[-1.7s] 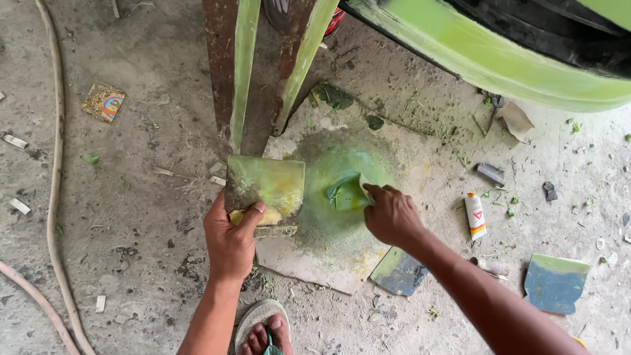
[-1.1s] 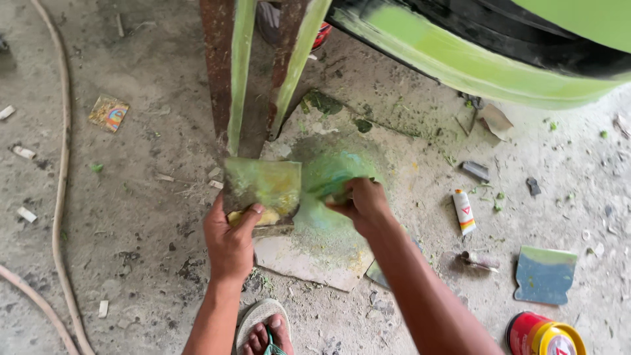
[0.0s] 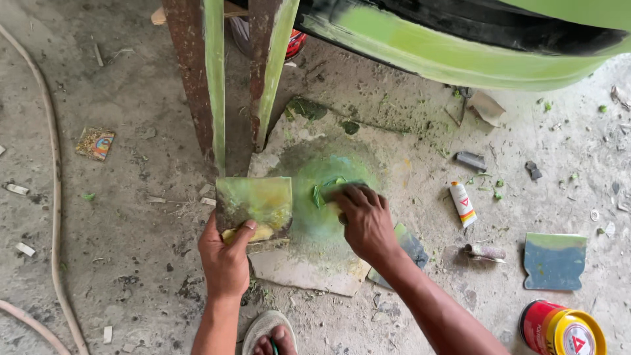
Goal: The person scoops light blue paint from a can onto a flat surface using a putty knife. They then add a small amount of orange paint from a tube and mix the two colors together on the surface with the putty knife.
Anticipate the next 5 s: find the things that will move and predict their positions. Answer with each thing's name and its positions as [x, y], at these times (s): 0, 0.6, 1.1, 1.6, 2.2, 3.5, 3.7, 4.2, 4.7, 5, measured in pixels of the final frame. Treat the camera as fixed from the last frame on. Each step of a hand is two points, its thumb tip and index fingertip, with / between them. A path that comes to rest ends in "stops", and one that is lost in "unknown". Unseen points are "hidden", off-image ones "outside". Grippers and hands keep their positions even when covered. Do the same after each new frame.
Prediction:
wide paint-stained metal scraper: [254, 210] [248, 216] [243, 205] [246, 204] [244, 211] [263, 213] [265, 211] [259, 219] [248, 209] [244, 206]
small dark putty knife with yellowish grip: [346, 197] [352, 226] [340, 192] [330, 207] [343, 211] [352, 196] [351, 206] [349, 223] [334, 188] [341, 194]
left hand: [252, 223]/[245, 203] [244, 221]/[239, 202] [242, 215]/[237, 202] [245, 214]/[241, 208] [241, 224]/[232, 202] [259, 227]/[251, 206] [260, 226]/[254, 206] [256, 226]/[249, 205] [246, 223]/[238, 204] [244, 218]/[238, 207]
right hand: [343, 212]/[332, 203] [353, 240]/[342, 223] [348, 208]/[336, 195] [328, 205]/[327, 206] [346, 226]/[330, 213] [344, 220]/[334, 203] [347, 218]/[334, 205] [356, 243]/[341, 215] [344, 213]/[323, 202] [351, 207]/[338, 195]

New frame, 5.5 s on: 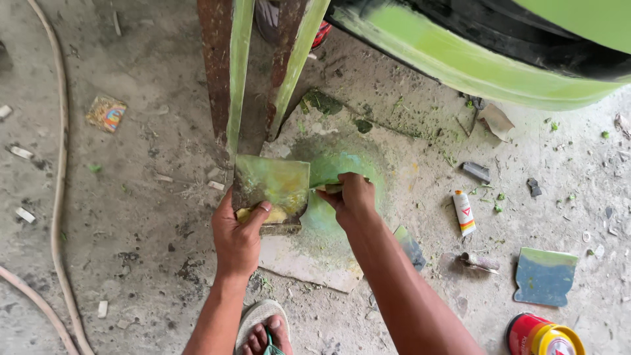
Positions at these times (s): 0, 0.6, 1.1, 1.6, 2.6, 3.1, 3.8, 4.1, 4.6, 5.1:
wide paint-stained metal scraper: [271, 190] [267, 198] [275, 197] [272, 199] [273, 192] [260, 200] [276, 200] [267, 189] [258, 194] [274, 192]
small dark putty knife with yellowish grip: [331, 187] [355, 195] [358, 198] [357, 223] [339, 198] [355, 203] [357, 204] [358, 215] [355, 189] [339, 190]
left hand: [269, 199]/[266, 194] [263, 212]/[256, 189] [269, 211]/[264, 189] [268, 210]/[263, 190] [269, 203]/[267, 193] [262, 210]/[254, 196] [269, 213]/[264, 192] [262, 210]/[255, 186] [256, 206]/[251, 188] [271, 203]/[268, 195]
right hand: [341, 179]/[341, 183] [357, 211]/[340, 201] [355, 209]/[346, 195] [353, 243]/[345, 217] [336, 194]/[332, 196] [350, 228]/[341, 202] [354, 212]/[343, 198] [358, 244]/[349, 229] [364, 199]/[346, 184] [339, 182]/[342, 186]

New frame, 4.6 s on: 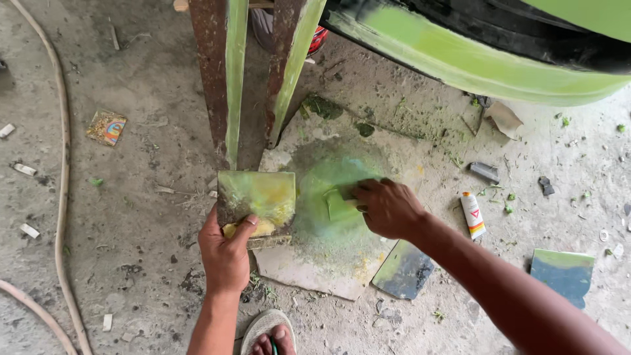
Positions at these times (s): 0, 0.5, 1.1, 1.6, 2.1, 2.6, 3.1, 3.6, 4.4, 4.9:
wide paint-stained metal scraper: [256, 204] [271, 202] [268, 213] [270, 210] [278, 219] [274, 211] [278, 207] [263, 211] stops
small dark putty knife with yellowish grip: [356, 194] [340, 196] [362, 215] [363, 209] [359, 222] [356, 192] [346, 205] [361, 192] [358, 224] [349, 196]
left hand: [254, 216]/[248, 197] [269, 213]/[265, 205] [262, 226]/[253, 201] [269, 226]/[256, 206] [277, 231]/[265, 202] [270, 226]/[260, 203] [275, 219]/[269, 205] [261, 226]/[257, 216] [260, 231]/[255, 212] [262, 225]/[256, 214]
right hand: [365, 205]/[347, 190] [340, 188]/[343, 191] [361, 220]/[345, 203] [359, 223]/[348, 212] [357, 243]/[351, 217] [361, 208]/[347, 197] [341, 207]/[344, 212] [363, 208]/[351, 188] [357, 255]/[350, 228] [356, 215]/[348, 198]

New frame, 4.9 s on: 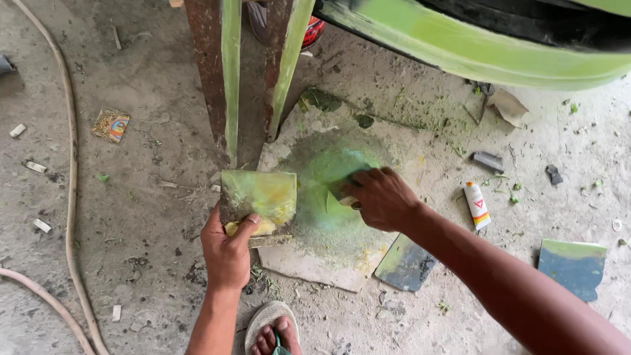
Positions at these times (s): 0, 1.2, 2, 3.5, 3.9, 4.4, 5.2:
small dark putty knife with yellowish grip: [348, 188] [349, 195] [356, 214] [355, 211] [350, 193] [359, 218] [347, 202]
left hand: [259, 216]/[253, 205] [261, 215]/[256, 199] [259, 213]/[251, 189] [260, 219]/[256, 202] stops
right hand: [355, 207]/[347, 191] [351, 218]/[339, 199] [357, 234]/[344, 211] [358, 214]/[344, 205] [351, 208]/[342, 194] [364, 236]/[353, 217] [335, 204]/[347, 199]

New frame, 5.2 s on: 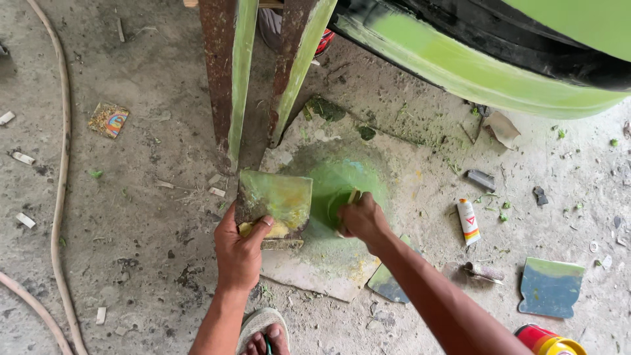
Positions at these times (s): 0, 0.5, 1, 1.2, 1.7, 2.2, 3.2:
wide paint-stained metal scraper: [274, 205] [272, 214] [289, 222] [333, 246] [372, 255] [374, 238] [357, 245]
small dark putty knife with yellowish grip: [348, 211] [373, 195] [371, 240] [421, 212] [425, 250] [442, 228] [438, 246]
left hand: [270, 215]/[267, 206] [269, 225]/[265, 213] [285, 228]/[274, 198] [322, 251]/[323, 230] [365, 259]/[369, 235] [356, 245]/[360, 223] [341, 246]/[343, 224]
right hand: [336, 213]/[347, 208] [371, 208]/[366, 191] [389, 246]/[369, 229] [428, 231]/[421, 207] [452, 279]/[417, 254] [453, 244]/[441, 222] [452, 263]/[443, 244]

